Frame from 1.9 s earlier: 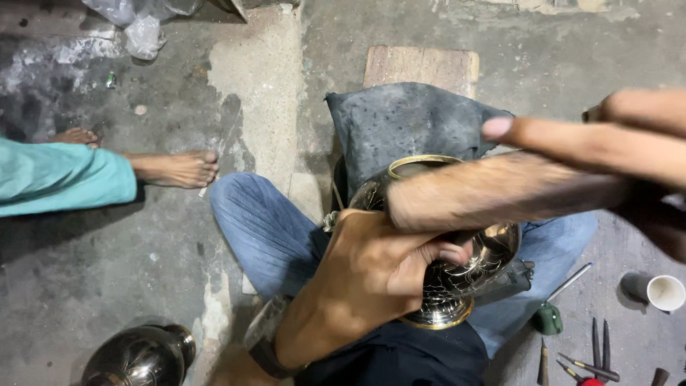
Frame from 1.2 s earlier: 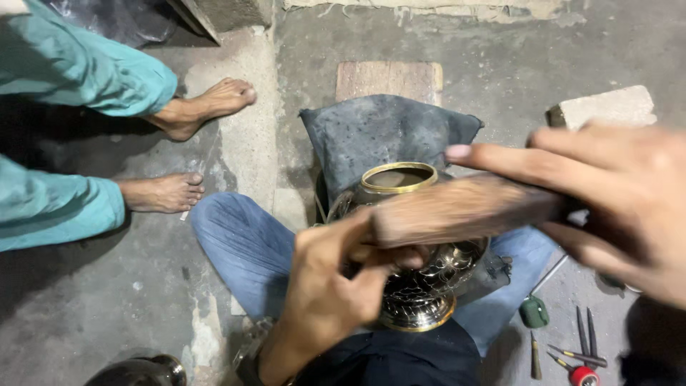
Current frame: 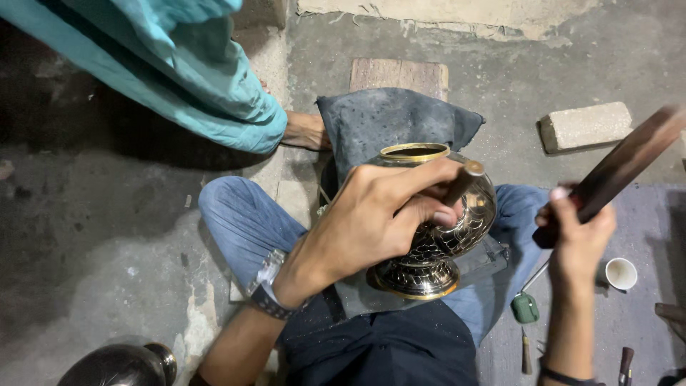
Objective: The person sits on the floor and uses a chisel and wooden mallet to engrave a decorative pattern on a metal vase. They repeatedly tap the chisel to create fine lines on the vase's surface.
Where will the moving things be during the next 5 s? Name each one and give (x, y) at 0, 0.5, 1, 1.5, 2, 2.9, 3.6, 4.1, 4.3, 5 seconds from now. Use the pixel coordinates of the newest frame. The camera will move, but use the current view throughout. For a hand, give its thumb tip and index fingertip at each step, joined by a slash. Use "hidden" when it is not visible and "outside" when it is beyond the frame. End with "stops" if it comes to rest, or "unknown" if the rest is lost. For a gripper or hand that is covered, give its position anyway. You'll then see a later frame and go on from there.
flat wooden mallet stick: (609, 177) (582, 105) (532, 107) (567, 158) (668, 188) (642, 198) (509, 151) (433, 157) (434, 176) (569, 179)
small engraving chisel: (459, 188) (464, 187) (452, 192) (460, 204) (473, 207) (453, 202) (415, 209) (390, 214) (387, 223) (450, 223)
left hand: (445, 201)/(465, 171) (438, 204)/(463, 169) (416, 215)/(444, 180) (428, 208)/(465, 181) (424, 211)/(467, 192) (443, 213)/(470, 181) (413, 208)/(433, 196) (395, 210)/(402, 209) (394, 221)/(400, 223) (407, 223)/(441, 212)
right hand: (558, 195)/(565, 199) (561, 157)/(565, 114) (548, 165)/(535, 111) (556, 177)/(553, 132) (609, 236)/(601, 169) (558, 214)/(584, 198) (563, 149)/(551, 91) (496, 114)/(435, 92) (523, 141)/(438, 105) (576, 186)/(567, 136)

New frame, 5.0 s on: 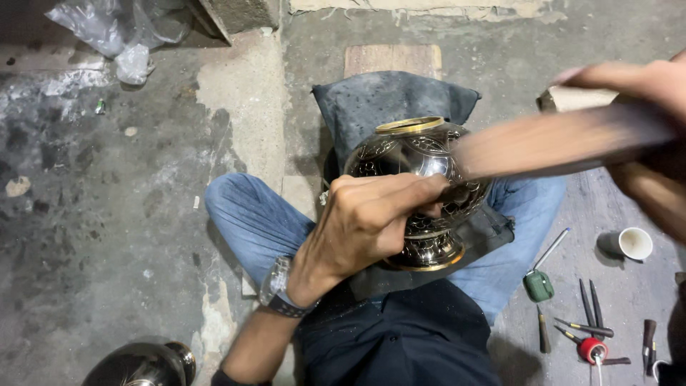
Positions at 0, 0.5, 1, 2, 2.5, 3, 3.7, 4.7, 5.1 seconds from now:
flat wooden mallet stick: (568, 142) (620, 196) (606, 108) (436, 142) (338, 172) (452, 155) (564, 120) (502, 125) (566, 40)
small engraving chisel: (450, 193) (464, 208) (443, 173) (376, 199) (363, 205) (391, 194) (431, 178) (394, 190) (395, 190)
left hand: (407, 198)/(440, 182) (421, 207)/(456, 195) (405, 184)/(441, 160) (387, 191)/(393, 194) (383, 200)/(384, 202) (397, 199)/(411, 191) (410, 185)/(431, 169) (385, 193)/(404, 180) (382, 195)/(398, 187)
right hand: (576, 149)/(562, 98) (561, 164)/(575, 155) (569, 159)/(578, 133) (508, 94)/(471, 58) (440, 107)/(354, 88) (532, 125)/(462, 80) (584, 158)/(579, 88) (565, 127)/(528, 65) (511, 134)/(479, 82)

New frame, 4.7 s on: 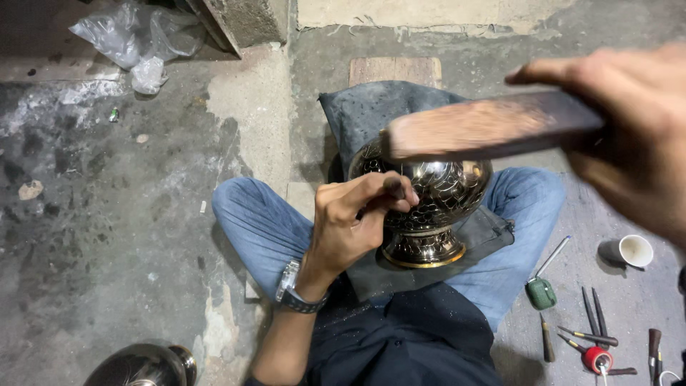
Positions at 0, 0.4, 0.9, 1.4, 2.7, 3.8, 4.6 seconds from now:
flat wooden mallet stick: (498, 127) (554, 45) (334, 184) (357, 192) (594, 210) (522, 73) (401, 86)
small engraving chisel: (397, 191) (398, 191) (378, 206) (383, 225) (439, 219) (426, 125) (395, 129)
left hand: (388, 194)/(406, 180) (385, 197)/(401, 188) (396, 198)/(400, 203) (405, 216)/(400, 213) (399, 199)/(436, 205) (432, 139)/(434, 136) (408, 135)/(403, 127)
right hand: (558, 129)/(521, 70) (507, 133)/(476, 84) (450, 129)/(385, 109) (406, 172)/(318, 139) (559, 202)/(582, 173) (518, 112)/(540, 77) (457, 73)/(405, 67)

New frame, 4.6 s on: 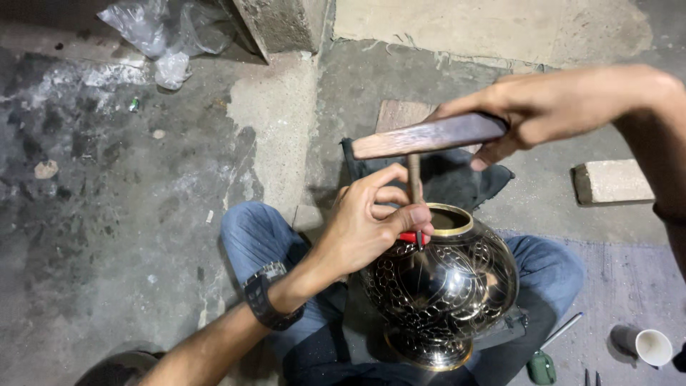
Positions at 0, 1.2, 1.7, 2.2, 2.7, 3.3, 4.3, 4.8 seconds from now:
flat wooden mallet stick: (431, 137) (499, 88) (493, 117) (541, 94) (559, 146) (661, 256) (462, 150) (551, 99)
small engraving chisel: (416, 198) (442, 205) (443, 205) (446, 202) (461, 208) (510, 267) (438, 207) (450, 208)
left hand: (429, 209)/(425, 196) (455, 223)/(451, 203) (454, 222)/(452, 205) (456, 222)/(458, 205) (462, 230)/(472, 215) (470, 264)/(508, 268) (448, 220)/(445, 207) (446, 217)/(458, 209)
right hand: (494, 138)/(439, 118) (502, 162)/(497, 73) (502, 171)/(483, 101) (511, 176)/(490, 124) (565, 178)/(570, 129) (574, 269)/(596, 213) (486, 172)/(461, 127) (515, 180)/(504, 124)

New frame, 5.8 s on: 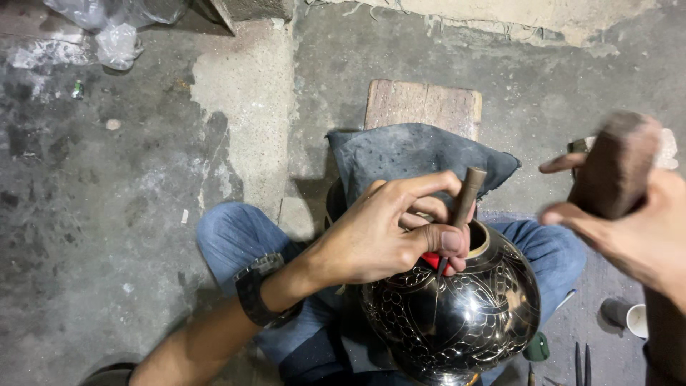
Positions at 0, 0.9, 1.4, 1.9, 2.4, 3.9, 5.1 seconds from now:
flat wooden mallet stick: (613, 172) (471, 84) (412, 118) (478, 57) (610, 236) (676, 121) (672, 358)
small engraving chisel: (460, 217) (432, 207) (411, 200) (408, 209) (449, 223) (471, 227) (528, 327)
left hand: (469, 232)/(467, 222) (443, 219)/(438, 212) (425, 213)/(417, 201) (430, 220)/(418, 199) (458, 242)/(459, 226) (466, 240)/(479, 234) (477, 306)/(546, 334)
right hand: (543, 210)/(559, 165) (479, 131)/(469, 113) (459, 147)/(406, 113) (494, 130)/(481, 86) (562, 233)/(568, 242) (594, 134)/(609, 87) (647, 281)/(674, 270)

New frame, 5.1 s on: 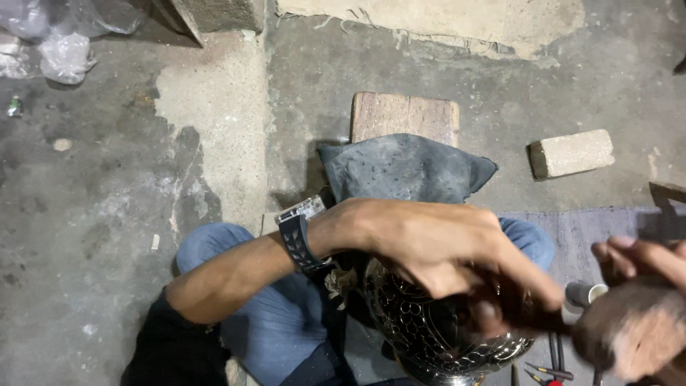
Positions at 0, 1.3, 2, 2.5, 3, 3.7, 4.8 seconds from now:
flat wooden mallet stick: (635, 330) (495, 153) (390, 57) (409, 67) (425, 134) (517, 93) (389, 150)
small engraving chisel: (531, 320) (454, 223) (402, 217) (410, 221) (424, 217) (428, 222) (411, 226)
left hand: (481, 305)/(548, 325) (455, 236)/(467, 226) (419, 227)/(406, 217) (429, 229)/(410, 221) (439, 232)/(431, 219) (450, 244)/(438, 207) (429, 234)/(414, 221)
right hand: (607, 264)/(627, 253) (510, 175)/(510, 154) (435, 134)/(411, 107) (445, 116)/(440, 69) (471, 152)/(439, 117) (506, 155)/(506, 104) (454, 126)/(405, 98)

